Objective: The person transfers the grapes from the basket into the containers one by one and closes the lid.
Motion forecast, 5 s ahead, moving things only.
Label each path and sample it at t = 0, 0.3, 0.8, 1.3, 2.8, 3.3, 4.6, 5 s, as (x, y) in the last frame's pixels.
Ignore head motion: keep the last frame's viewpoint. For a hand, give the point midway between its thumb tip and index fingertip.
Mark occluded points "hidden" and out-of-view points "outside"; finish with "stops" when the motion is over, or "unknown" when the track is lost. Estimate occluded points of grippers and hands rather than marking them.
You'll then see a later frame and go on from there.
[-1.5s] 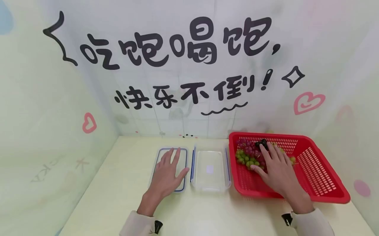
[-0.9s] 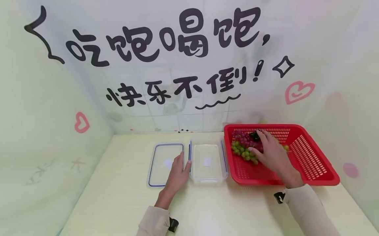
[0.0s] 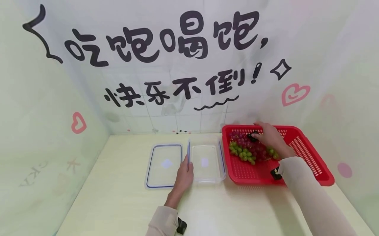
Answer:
small black grape bunch: (253, 136) (253, 136) (254, 136) (253, 136) (248, 130) (231, 126) (201, 138) (198, 142)
right hand: (247, 130) (246, 133) (246, 136) (247, 137) (242, 128) (227, 123) (197, 135) (194, 140)

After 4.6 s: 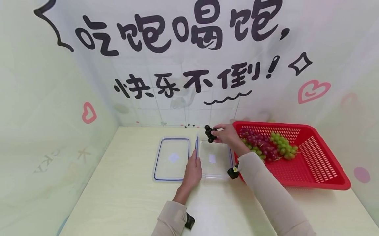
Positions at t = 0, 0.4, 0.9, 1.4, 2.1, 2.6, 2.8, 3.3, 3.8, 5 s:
small black grape bunch: (210, 134) (207, 138) (205, 142) stops
right hand: (206, 130) (203, 135) (202, 139) (200, 141) (206, 138) (209, 132) (212, 129) (228, 125) (242, 125) (253, 135)

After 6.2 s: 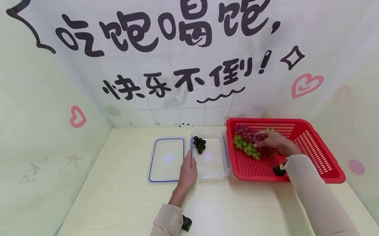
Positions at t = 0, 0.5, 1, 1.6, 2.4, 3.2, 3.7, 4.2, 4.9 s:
red grape bunch: (265, 149) (264, 149) (263, 148) (262, 144) (253, 136) (247, 132) (242, 130) (232, 129) (221, 136)
right hand: (247, 140) (248, 141) (248, 141) (250, 137) (248, 129) (241, 124) (236, 120) (225, 119) (213, 126)

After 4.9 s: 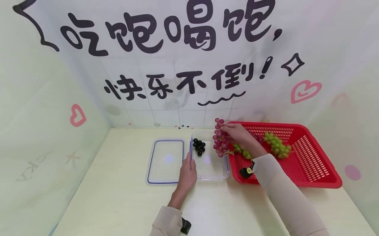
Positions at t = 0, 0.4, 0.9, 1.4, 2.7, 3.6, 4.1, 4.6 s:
red grape bunch: (221, 138) (216, 140) (211, 143) (210, 146) (209, 151) stops
right hand: (214, 129) (210, 130) (205, 134) (205, 138) (205, 143) (205, 137) (218, 126) (229, 128)

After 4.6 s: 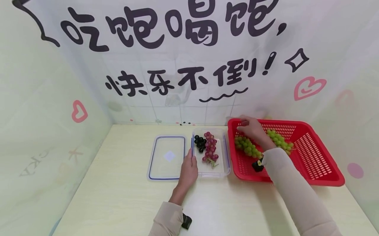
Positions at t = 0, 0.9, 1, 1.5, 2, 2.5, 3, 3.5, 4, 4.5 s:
right hand: (231, 125) (240, 132) (240, 133) (240, 134) (240, 136) (242, 135) (242, 136) (243, 136) (246, 134) (244, 131)

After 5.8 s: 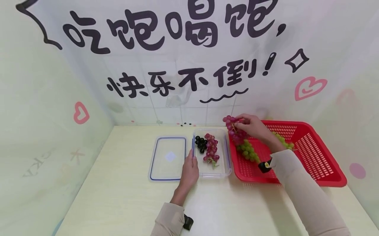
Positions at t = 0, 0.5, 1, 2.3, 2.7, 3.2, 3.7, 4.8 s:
red grape bunch: (235, 130) (228, 129) (220, 134) (215, 148) (214, 150) (213, 151) (211, 154) (207, 162)
right hand: (228, 123) (221, 123) (213, 127) (206, 144) (205, 147) (204, 149) (202, 152) (198, 157)

